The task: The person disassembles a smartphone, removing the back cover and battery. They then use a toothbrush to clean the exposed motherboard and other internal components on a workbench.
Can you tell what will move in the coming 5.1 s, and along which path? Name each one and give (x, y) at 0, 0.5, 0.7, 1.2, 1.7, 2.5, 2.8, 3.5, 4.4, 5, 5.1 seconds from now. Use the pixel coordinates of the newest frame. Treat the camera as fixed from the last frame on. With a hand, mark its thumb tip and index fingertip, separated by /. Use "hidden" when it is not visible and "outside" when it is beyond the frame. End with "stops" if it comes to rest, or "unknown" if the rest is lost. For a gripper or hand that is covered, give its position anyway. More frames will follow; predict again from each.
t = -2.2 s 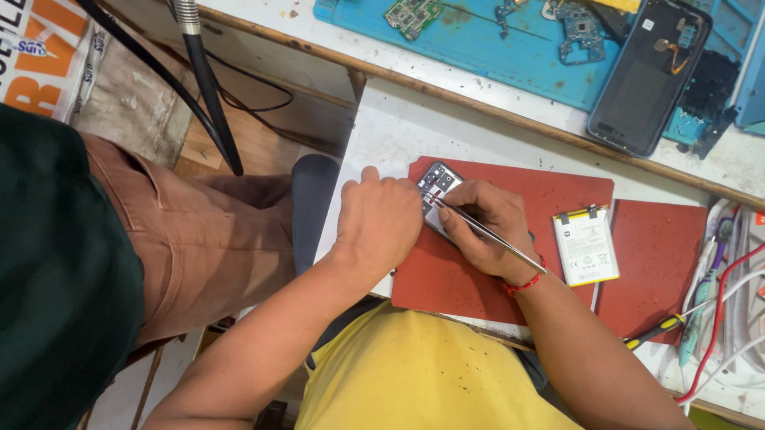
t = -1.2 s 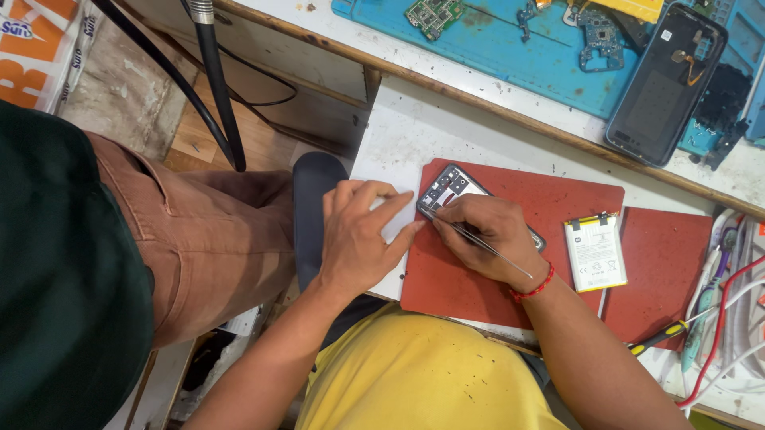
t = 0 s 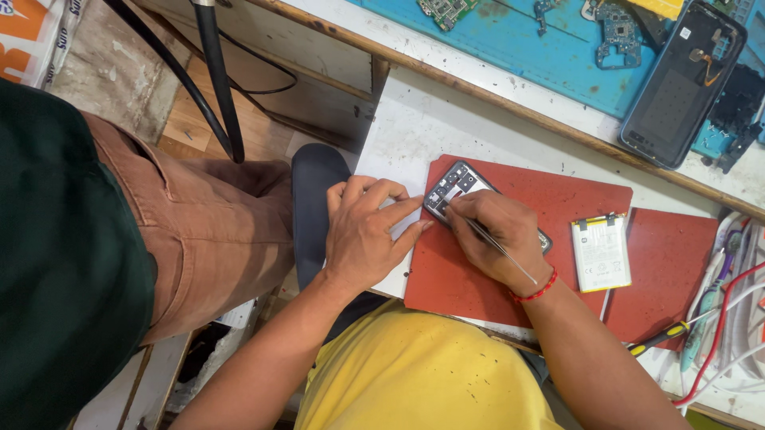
opened smartphone chassis: (482, 215) (482, 215) (482, 215) (481, 220) (493, 208) (497, 217) (489, 216) (490, 248) (498, 252) (492, 246) (492, 246)
metal tweezers: (496, 245) (492, 241) (490, 233) (549, 286) (597, 312) (591, 317) (617, 327) (562, 305) (527, 257) stops
left hand: (426, 226)/(422, 202) (436, 235)/(423, 198) (438, 232)/(424, 199) (436, 221)/(422, 200) (456, 231)/(441, 164) (467, 260)/(516, 206) (483, 265)/(513, 188) (483, 213)/(479, 189) (452, 265)/(453, 227) stops
right hand: (449, 212)/(458, 210) (450, 210)/(457, 206) (458, 197)/(467, 195) (518, 228)/(525, 238) (557, 265)/(560, 274) (553, 268)/(556, 275) (590, 279)/(595, 277) (536, 272)/(566, 243) (484, 216)/(493, 218) (477, 221)/(482, 222) (480, 219)/(485, 221)

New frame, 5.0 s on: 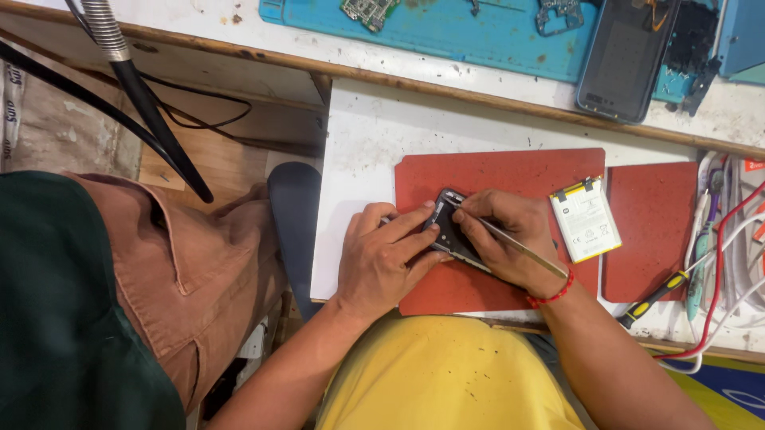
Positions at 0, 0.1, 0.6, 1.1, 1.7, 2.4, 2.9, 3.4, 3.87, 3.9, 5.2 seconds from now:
opened smartphone chassis: (480, 236) (481, 237) (482, 237) (480, 239) (482, 241) (483, 241) (489, 245) (488, 245) (482, 247) (484, 247) (503, 256)
metal tweezers: (512, 240) (515, 239) (505, 248) (507, 246) (511, 243) (508, 244) (559, 290) (530, 233) (512, 201) (516, 196) (640, 251)
left hand: (443, 260)/(435, 231) (443, 258)/(434, 230) (440, 259)/(432, 231) (441, 261)/(431, 232) (441, 262)/(432, 236) (442, 261)/(431, 234) (442, 260)/(432, 230) (442, 263)/(433, 233) (441, 265)/(429, 236) (441, 265)/(428, 236) (531, 260)/(530, 226)
right hand: (462, 214)/(466, 214) (464, 210)/(469, 211) (458, 216)/(466, 213) (458, 210)/(468, 210) (456, 216)/(461, 217) (457, 217)/(462, 215) (518, 237)/(523, 244) (493, 220)/(501, 221) (463, 208)/(466, 199) (463, 204)/(466, 196) (621, 278)/(644, 281)

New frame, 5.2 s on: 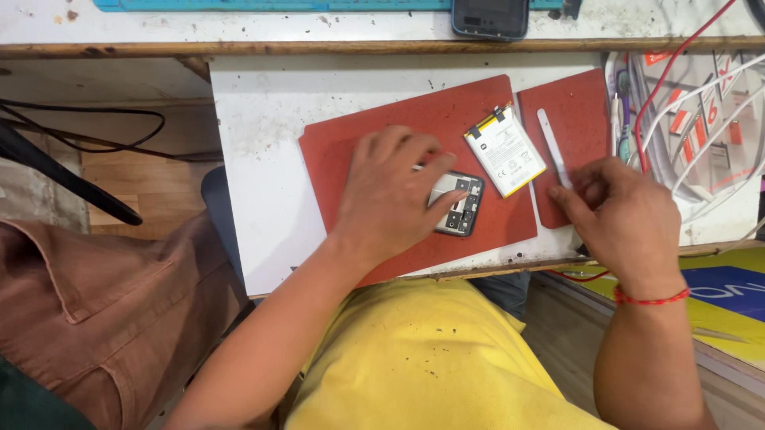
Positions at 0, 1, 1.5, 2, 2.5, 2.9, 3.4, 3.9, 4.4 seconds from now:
opened smartphone chassis: (430, 198) (435, 195) (434, 196) (431, 198) (426, 195) (424, 201) (442, 154) (398, 175) (409, 165)
left hand: (457, 196)/(448, 162) (441, 176)/(441, 170) (442, 176)/(443, 171) (425, 175)/(426, 170) (375, 153)/(369, 149) (390, 213)/(377, 163) (355, 208)/(293, 116) (406, 168)/(419, 156) (416, 155)/(414, 113)
right hand: (560, 193)/(583, 190) (490, 201)/(495, 190) (493, 200)/(498, 190) (493, 201)/(497, 190) (497, 201)/(501, 189) (485, 217)/(498, 170) (519, 179)/(516, 177) (554, 192)/(572, 190) (619, 152)/(638, 147)

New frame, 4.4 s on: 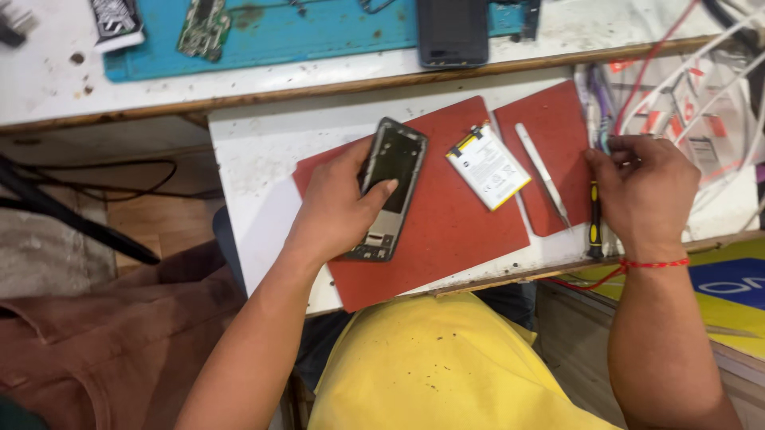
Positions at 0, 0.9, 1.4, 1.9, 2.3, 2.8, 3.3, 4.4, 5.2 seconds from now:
opened smartphone chassis: (385, 191) (382, 183) (379, 187) (375, 186) (372, 183) (370, 179) (373, 184) (378, 204) (381, 207)
purple and teal toothbrush: (605, 129) (476, 196) (456, 222) (426, 238) (419, 251) (399, 239) (428, 166) (470, 201) (452, 252)
left hand: (390, 181)/(385, 142) (380, 260)/(339, 205) (379, 254)/(336, 200) (380, 256)/(321, 188) (379, 257)/(311, 187) (380, 251)/(307, 181) (381, 254)/(309, 192) (375, 278)/(336, 222) (376, 276)/(336, 222)
right hand: (594, 157)/(612, 151) (503, 216)/(445, 198) (472, 233)/(421, 198) (426, 234)/(371, 210) (426, 261)/(377, 233) (406, 246)/(355, 223) (437, 184)/(398, 149) (481, 227)/(436, 191) (468, 266)/(418, 249)

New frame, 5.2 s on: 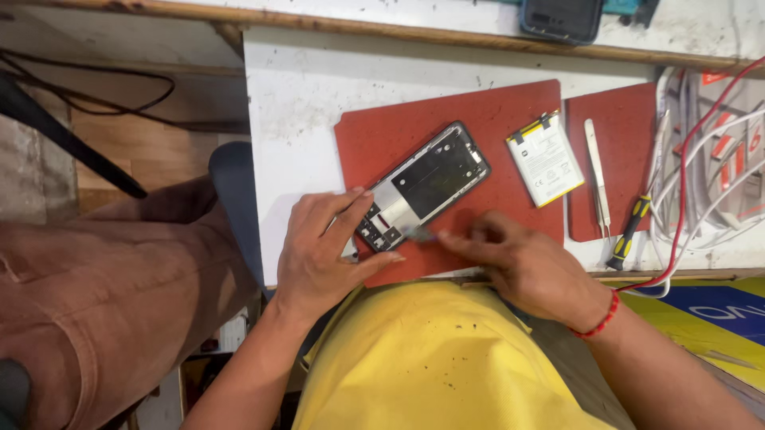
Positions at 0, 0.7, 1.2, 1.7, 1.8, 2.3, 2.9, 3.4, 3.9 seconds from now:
opened smartphone chassis: (421, 188) (422, 182) (421, 186) (423, 186) (424, 186) (425, 180) (423, 181) (429, 181) (440, 200)
purple and teal toothbrush: (480, 248) (480, 198) (450, 213) (519, 185) (482, 198) (521, 172) (465, 243) (546, 228) (572, 233)
left hand: (398, 259)/(371, 195) (386, 256)/(379, 192) (385, 260)/(376, 193) (382, 262)/(371, 196) (387, 261)/(377, 197) (384, 260)/(371, 195) (382, 256)/(366, 190) (416, 248)/(382, 159) (417, 215)/(429, 196)
right hand: (491, 265)/(444, 239) (507, 208)/(474, 198) (486, 221)/(459, 218) (526, 183)/(498, 179) (522, 199)/(486, 196) (544, 191)/(503, 180) (505, 256)/(464, 235) (543, 229)/(542, 208) (560, 228)/(565, 212)

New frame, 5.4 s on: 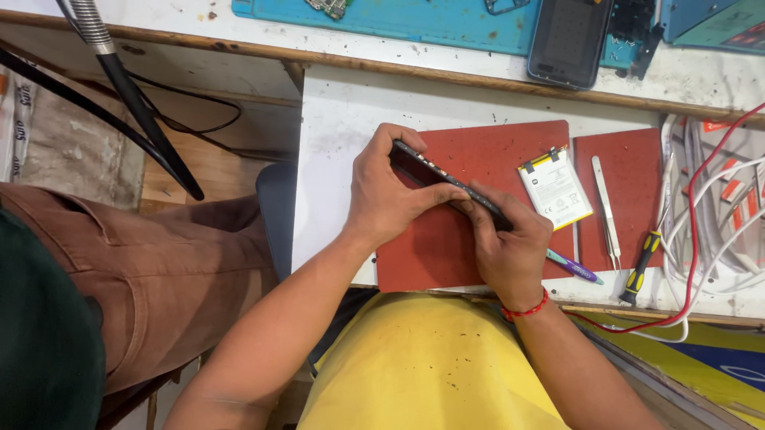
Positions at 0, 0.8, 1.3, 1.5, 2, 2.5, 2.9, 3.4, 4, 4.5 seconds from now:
opened smartphone chassis: (452, 184) (451, 183) (450, 190) (434, 210) (433, 205) (478, 176) (483, 169) (484, 163) (462, 166) (463, 165)
left hand: (462, 190)/(416, 145) (467, 188)/(417, 144) (463, 197)/(415, 146) (439, 244)/(402, 154) (428, 216)/(416, 159) (473, 178)/(465, 160) (477, 173)/(469, 154) (499, 177)/(509, 160) (398, 108)/(381, 63) (448, 158)/(445, 144)
right hand: (472, 199)/(475, 184) (477, 194)/(479, 192) (476, 204)/(476, 196) (463, 241)/(458, 230) (466, 249)/(470, 227) (489, 182)/(488, 173) (495, 174)/(499, 168) (513, 181)/(516, 170) (493, 197)/(500, 172) (490, 173)/(492, 156)

